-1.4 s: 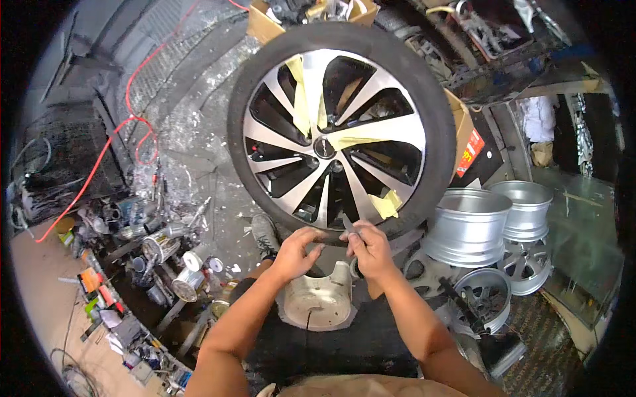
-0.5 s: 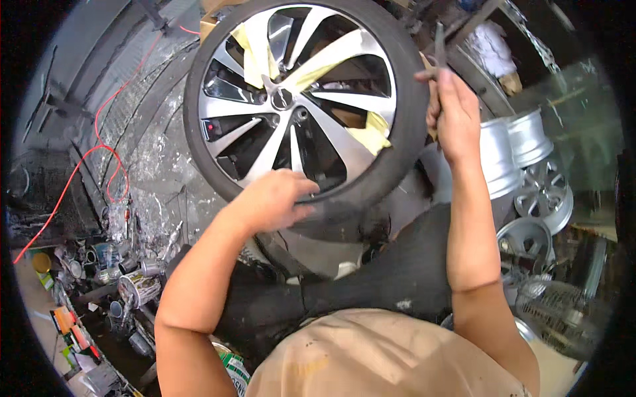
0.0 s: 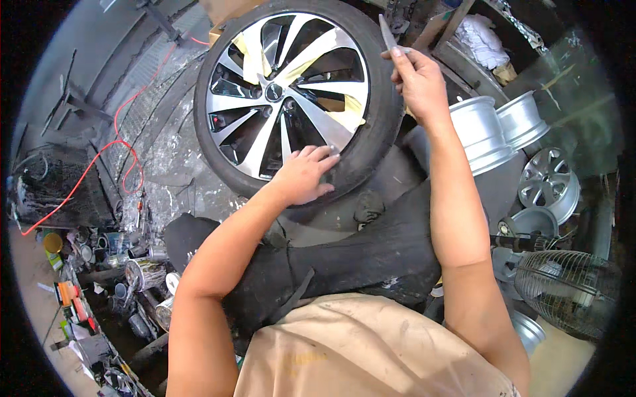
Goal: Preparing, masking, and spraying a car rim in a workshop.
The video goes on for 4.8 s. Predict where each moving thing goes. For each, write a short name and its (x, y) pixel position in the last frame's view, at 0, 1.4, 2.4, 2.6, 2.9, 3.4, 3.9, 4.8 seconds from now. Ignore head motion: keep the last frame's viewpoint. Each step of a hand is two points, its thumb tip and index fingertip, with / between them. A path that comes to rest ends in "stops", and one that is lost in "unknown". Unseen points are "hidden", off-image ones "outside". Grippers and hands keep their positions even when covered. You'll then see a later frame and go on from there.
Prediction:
metal knife: (390, 42) (369, 124) (363, 128) (361, 125) (362, 125) (360, 129) (360, 126) (357, 124)
left hand: (329, 188)/(337, 156) (338, 189)/(344, 159) (343, 225)/(353, 212) (341, 222)/(352, 210) (341, 221)/(349, 211) (339, 223)/(346, 211) stops
right hand: (392, 50)/(386, 57) (372, 129)/(371, 121) (367, 133)/(357, 124) (366, 131)/(355, 122) (366, 131)/(356, 123) (364, 133)/(356, 125) stops

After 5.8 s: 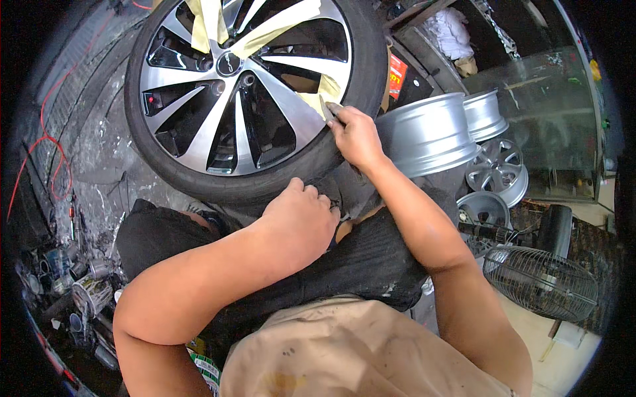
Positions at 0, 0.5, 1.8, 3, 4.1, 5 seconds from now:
metal knife: (330, 114) (329, 114) (330, 117) (328, 117) (327, 117) (369, 94)
left hand: (315, 234)/(327, 212) (316, 239)/(329, 211) (314, 241)/(328, 211) (311, 243)/(328, 211) (309, 240)/(327, 207) (315, 125)/(314, 115)
right hand: (332, 123)/(330, 108) (330, 123)/(330, 108) (332, 123)/(329, 110) (329, 123)/(328, 107) (326, 119)/(327, 110) (369, 75)/(370, 64)

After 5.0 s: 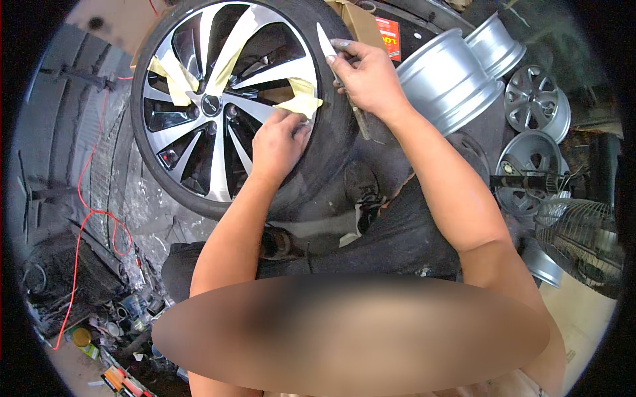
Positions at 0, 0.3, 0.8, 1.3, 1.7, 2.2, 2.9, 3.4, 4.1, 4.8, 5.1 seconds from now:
metal knife: (340, 77) (332, 62) (324, 76) (337, 86) (338, 77) (333, 76) (333, 80) (332, 79) (336, 82) (341, 90) (342, 94)
left hand: (306, 128)/(301, 118) (303, 119)/(298, 114) (332, 147)/(325, 141) (333, 155)/(330, 142) (368, 216)/(359, 206) (351, 211)/(348, 203) (349, 213)/(344, 205) (345, 217)/(340, 209) (345, 217)/(342, 207) (341, 223)/(337, 213) (340, 224)/(336, 213)
right hand: (327, 60)/(328, 46) (331, 65)/(331, 60) (328, 79)/(328, 69) (331, 86)/(331, 79) (323, 88)/(323, 81) (321, 91)/(320, 84) (321, 91)/(323, 85) (321, 92)/(322, 86) (324, 93)/(326, 89) (322, 98)/(326, 93) (324, 100)/(328, 95)

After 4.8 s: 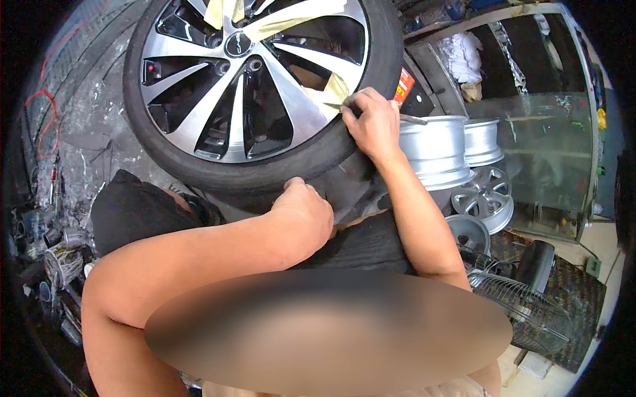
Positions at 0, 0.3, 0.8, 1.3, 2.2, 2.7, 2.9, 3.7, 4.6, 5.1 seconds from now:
metal knife: (366, 111) (365, 115) (364, 118) (361, 115) (356, 108) (366, 139) (375, 134) (395, 135) (406, 93) (381, 95)
left hand: (308, 227)/(304, 217) (306, 228)/(304, 216) (306, 229)/(304, 218) (304, 228)/(299, 219) (303, 229)/(297, 221) (308, 166)/(307, 155) (307, 149)/(307, 141) (310, 170)/(306, 160) (310, 150)/(308, 139) (305, 156)/(302, 146)
right hand: (346, 108)/(351, 106) (347, 111)/(351, 108) (348, 114)/(353, 111) (348, 113)/(355, 110) (344, 111)/(354, 113) (361, 162)/(373, 157) (373, 158)/(384, 151) (389, 152)/(402, 147) (398, 95)/(395, 83) (382, 101)/(390, 100)

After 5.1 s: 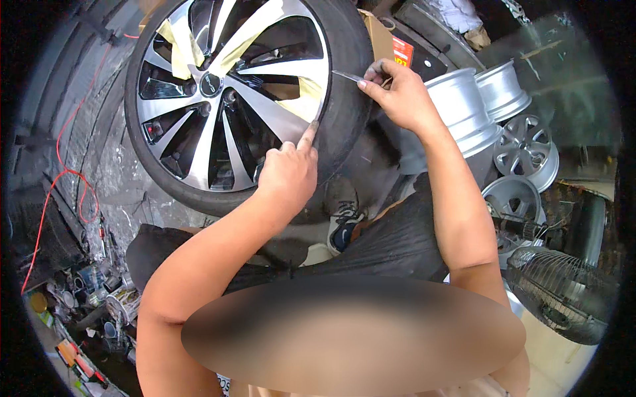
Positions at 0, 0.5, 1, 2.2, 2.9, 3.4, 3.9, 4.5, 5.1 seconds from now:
metal knife: (358, 79) (348, 83) (352, 90) (339, 90) (343, 70) (336, 100) (355, 81) (356, 80) (405, 110)
left hand: (306, 166)/(302, 156) (305, 158)/(304, 146) (311, 203)/(308, 196) (306, 219)/(305, 209) (303, 207)/(300, 201) (288, 165)/(292, 155) (299, 161)/(295, 153) (302, 171)/(307, 157) (334, 244)/(331, 239)
right hand: (360, 86)/(371, 81) (346, 88)/(359, 80) (342, 95)/(353, 87) (333, 93)/(345, 85) (341, 81)/(352, 78) (344, 116)/(336, 108) (346, 99)/(353, 93) (342, 99)/(351, 89) (386, 56)/(379, 87)

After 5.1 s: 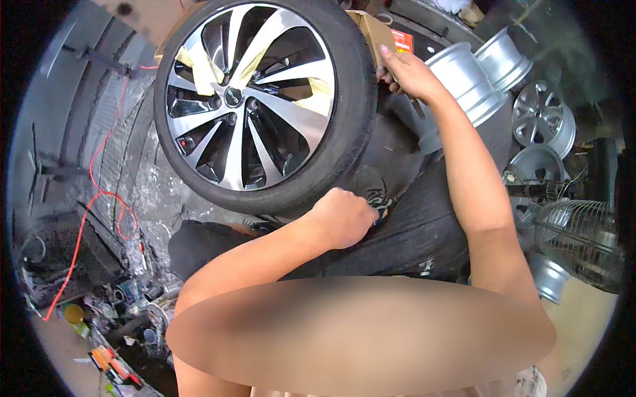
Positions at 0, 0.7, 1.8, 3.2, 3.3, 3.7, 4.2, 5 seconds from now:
metal knife: (402, 87) hidden hidden (418, 264) (418, 264) (418, 264) (418, 264) hidden
crumpled white cloth: hidden hidden (494, 259) (494, 259) (494, 259) (494, 259) (488, 248) (459, 225)
left hand: (362, 223)/(359, 219) (327, 162)/(322, 123) (227, 118)/(216, 125) (329, 125)/(322, 130) (339, 119)/(330, 124) (359, 92)/(346, 101) (133, 240)/(151, 242) (196, 217)/(200, 206)
right hand: (379, 45)/(381, 75) (495, 120)/(480, 134) (411, 250)/(416, 243) (494, 281)/(494, 285) (488, 297)/(487, 301) (497, 289)/(500, 295) (496, 248)/(497, 245) (489, 217)/(490, 209)

